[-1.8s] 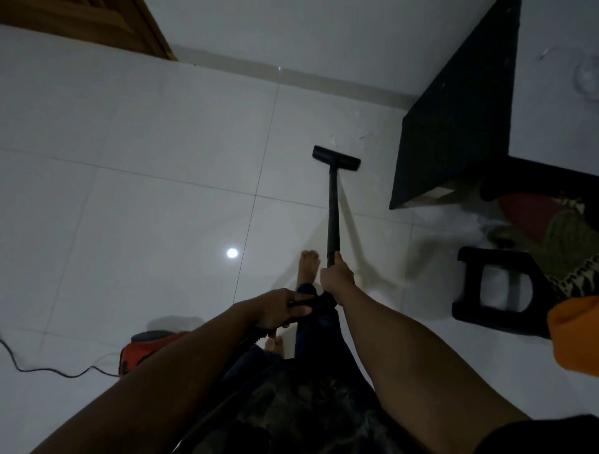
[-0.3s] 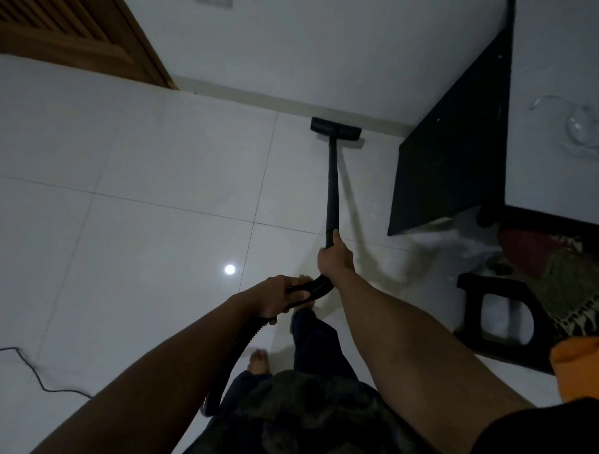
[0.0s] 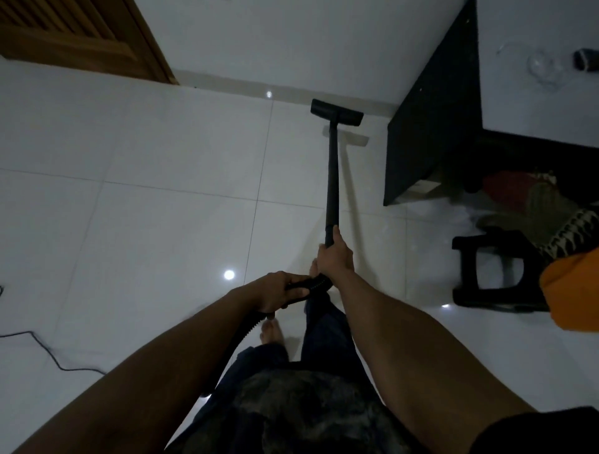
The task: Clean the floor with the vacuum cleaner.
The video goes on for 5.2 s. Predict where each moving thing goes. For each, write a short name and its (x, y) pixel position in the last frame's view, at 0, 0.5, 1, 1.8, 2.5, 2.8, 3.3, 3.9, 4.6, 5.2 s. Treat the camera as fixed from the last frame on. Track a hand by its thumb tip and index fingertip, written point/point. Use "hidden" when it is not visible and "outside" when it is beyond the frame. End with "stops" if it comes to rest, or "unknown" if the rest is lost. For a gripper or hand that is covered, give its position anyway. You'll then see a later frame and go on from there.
black vacuum wand with hose: (333, 192) (350, 313) outside outside outside outside (432, 421) (460, 374) (484, 371) (476, 359)
left hand: (308, 289)/(313, 275) (314, 450)/(316, 419) outside outside outside outside outside outside outside outside/(463, 445)
right hand: (325, 244)/(338, 224) (335, 375)/(351, 347) outside outside outside outside outside/(422, 438) (440, 417)/(449, 396) (461, 418)/(471, 398) (460, 406)/(466, 381)

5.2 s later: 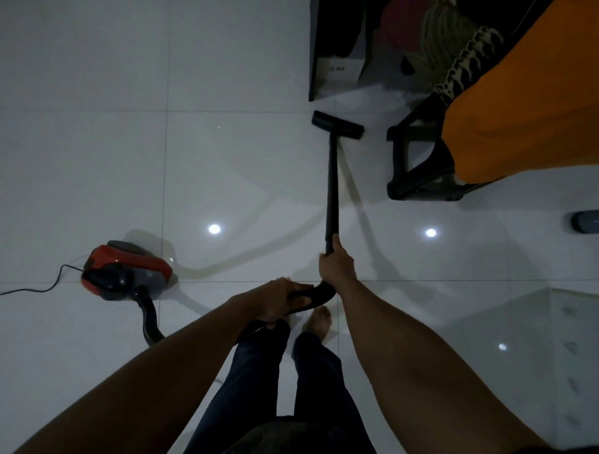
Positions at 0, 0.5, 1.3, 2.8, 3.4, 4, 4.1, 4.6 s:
black vacuum wand with hose: (332, 198) (293, 178) (264, 63) outside (119, 42) (17, 68) (1, 70) outside
left hand: (310, 297)/(312, 282) (298, 271)/(300, 258) (253, 138)/(260, 137) (241, 48)/(247, 57) (175, 82)/(183, 90) (66, 96)/(82, 98) (47, 101)/(64, 103) outside/(13, 90)
right hand: (324, 254)/(337, 232) (301, 228)/(307, 204) (269, 125)/(282, 110) (245, 48)/(248, 31) (175, 86)/(168, 69) (93, 104)/(85, 88) (77, 106)/(70, 90) (31, 98)/(30, 79)

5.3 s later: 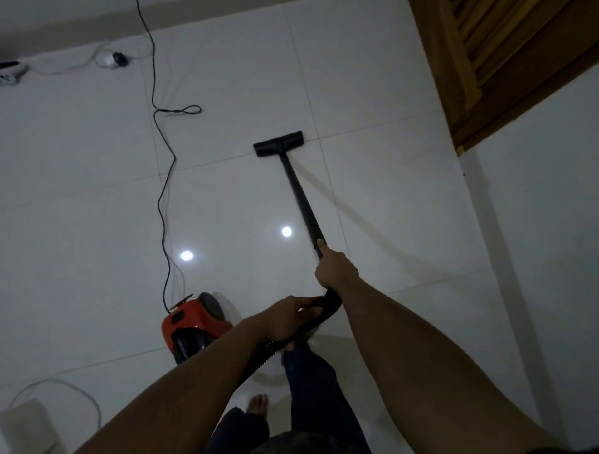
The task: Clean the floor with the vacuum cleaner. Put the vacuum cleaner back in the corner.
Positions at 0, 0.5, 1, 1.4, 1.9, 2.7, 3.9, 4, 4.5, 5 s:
black vacuum wand with hose: (305, 208) (262, 202) (197, 254) (88, 339) (43, 396) outside (177, 325) (182, 324) stops
left hand: (320, 305)/(322, 296) (279, 298)/(282, 283) (184, 347)/(191, 310) (16, 417)/(25, 363) outside outside (172, 355)/(175, 343) (173, 353)/(176, 336) (173, 353)/(172, 327) (184, 341)/(166, 316)
right hand: (324, 267)/(323, 237) (284, 256)/(285, 227) (203, 268)/(212, 268) (128, 333)/(114, 303) (58, 364)/(95, 339) (53, 425)/(106, 400) (174, 329)/(185, 315) (183, 331)/(191, 316) (180, 350)/(188, 331) (182, 346)/(189, 335)

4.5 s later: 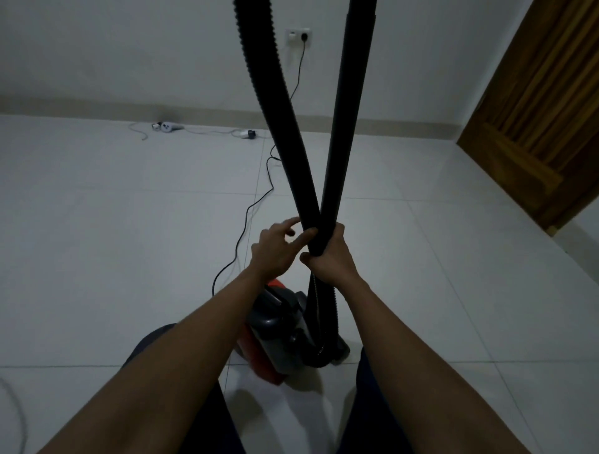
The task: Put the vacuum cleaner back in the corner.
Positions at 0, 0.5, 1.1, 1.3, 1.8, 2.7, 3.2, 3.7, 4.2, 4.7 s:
black vacuum wand with hose: (331, 197) (331, 200) (324, 208) (330, 206) (341, 203) (364, 149) outside outside outside outside
red vacuum cleaner canister: (273, 330) (263, 323) (263, 321) (265, 322) (265, 324) (280, 314) (338, 185) (376, 73) (416, 40) (450, 46)
left hand: (314, 227)/(303, 221) (276, 293)/(246, 277) (273, 294)/(254, 275) (276, 294)/(249, 254) (284, 308)/(269, 281) (304, 284)/(298, 277) (402, 85)/(388, 99) outside/(410, 0) outside outside/(471, 7)
right hand: (303, 256)/(324, 228) (305, 251)/(324, 234) (301, 248)/(318, 229) (306, 246)/(323, 229) (310, 243)/(333, 230) (334, 190)/(351, 175) outside outside outside outside

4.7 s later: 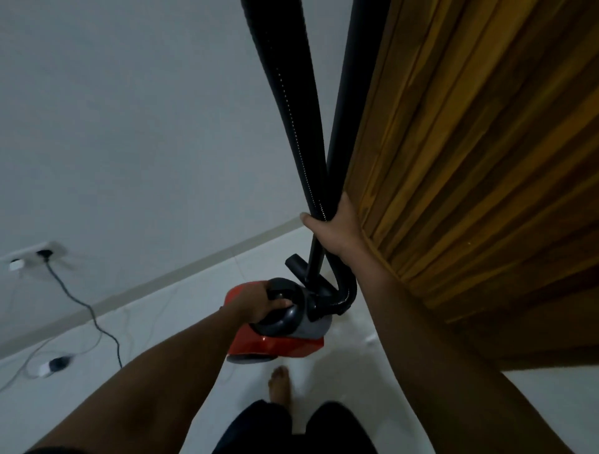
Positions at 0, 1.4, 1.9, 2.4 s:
black vacuum wand with hose: (334, 178) (333, 176) (334, 182) (338, 159)
red vacuum cleaner canister: (278, 319) hidden hidden (325, 207)
right hand: (302, 214)/(321, 193) (323, 186)/(331, 180) (327, 195)/(336, 191) (338, 195)/(352, 192)

